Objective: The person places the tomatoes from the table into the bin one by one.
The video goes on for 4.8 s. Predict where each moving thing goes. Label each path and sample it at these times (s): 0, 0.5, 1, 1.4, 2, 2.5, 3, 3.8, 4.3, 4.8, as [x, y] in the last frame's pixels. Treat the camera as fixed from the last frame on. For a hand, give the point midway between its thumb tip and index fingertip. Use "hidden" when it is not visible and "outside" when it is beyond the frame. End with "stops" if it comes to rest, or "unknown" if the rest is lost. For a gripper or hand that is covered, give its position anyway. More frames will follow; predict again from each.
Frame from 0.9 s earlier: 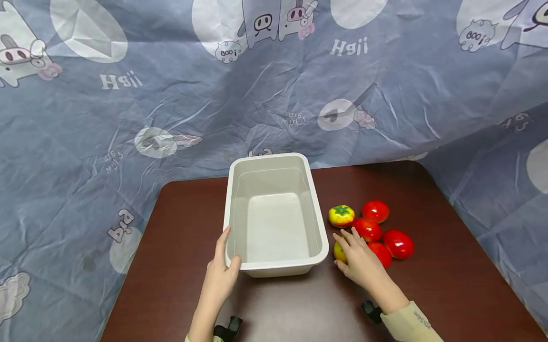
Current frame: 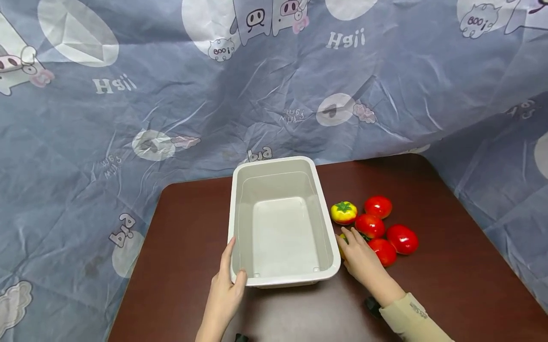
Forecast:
red and yellow tomato: [344, 246] [343, 243] [339, 230] [336, 207] [291, 201] [282, 219] [245, 258] stops
red and yellow tomato: [383, 253] [383, 253] [383, 253] [383, 253] [383, 253] [383, 253] [383, 253] [375, 252] [373, 257] [370, 261]
right hand: [347, 248] [346, 246] [346, 229] [347, 203] [310, 196] [308, 201] [344, 199] [373, 248] [376, 257] [373, 261]

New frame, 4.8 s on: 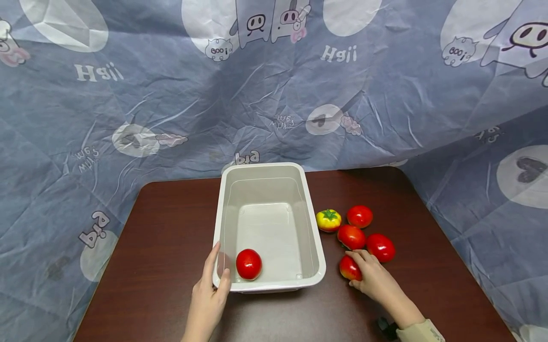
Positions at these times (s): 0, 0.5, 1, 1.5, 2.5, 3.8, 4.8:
red and yellow tomato: [350, 268] [349, 268] [347, 254] [341, 230] [311, 204] [284, 247] [284, 247]
right hand: [354, 268] [353, 267] [350, 252] [344, 228] [314, 203] [298, 210] [344, 214]

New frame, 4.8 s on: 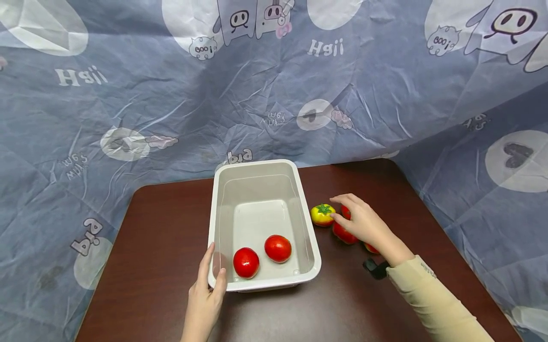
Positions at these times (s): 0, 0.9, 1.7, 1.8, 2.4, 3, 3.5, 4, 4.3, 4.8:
red and yellow tomato: [344, 231] [343, 229] [339, 236] [338, 238] [337, 240] [334, 215] [323, 191] [307, 189] [295, 192] [286, 196]
right hand: [338, 208] [347, 227] [343, 236] [342, 238] [341, 239] [336, 215] [326, 190] [309, 187] [298, 191] [288, 195]

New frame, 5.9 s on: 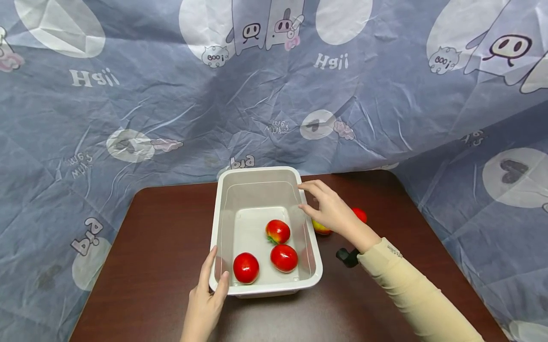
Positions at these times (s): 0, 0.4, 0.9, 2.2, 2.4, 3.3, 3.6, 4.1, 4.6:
red and yellow tomato: [321, 227] [321, 227] [321, 227] [317, 224] [317, 226] [319, 215] [322, 209] [322, 194] [313, 187]
right hand: [305, 197] [321, 194] [322, 204] [322, 223] [322, 225] [324, 213] [326, 206] [326, 191] [315, 185]

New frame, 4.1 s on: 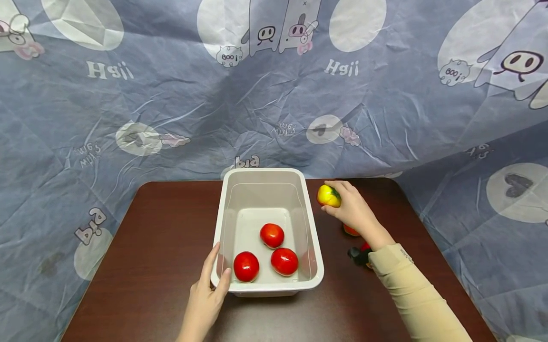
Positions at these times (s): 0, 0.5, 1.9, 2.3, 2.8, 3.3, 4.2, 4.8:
red and yellow tomato: [329, 197] [321, 189] [284, 214] [270, 212] stops
right hand: [330, 195] [321, 188] [295, 197] [308, 192] [339, 197] [351, 208] [355, 223] [352, 225]

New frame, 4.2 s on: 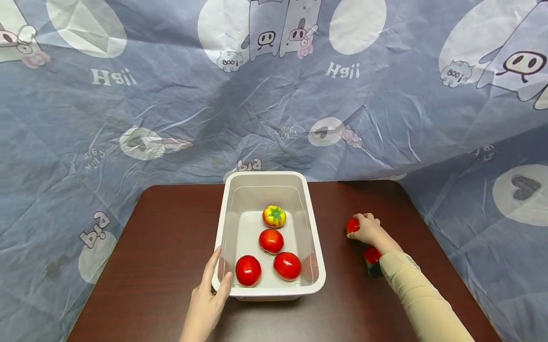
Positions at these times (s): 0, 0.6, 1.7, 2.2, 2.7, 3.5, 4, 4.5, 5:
red and yellow tomato: [354, 225] [351, 227] [341, 210] [335, 198] [315, 194] [294, 204] [283, 231] stops
right hand: [358, 227] [355, 229] [344, 208] [338, 195] [317, 190] [294, 204] [293, 203] [306, 198] [345, 203]

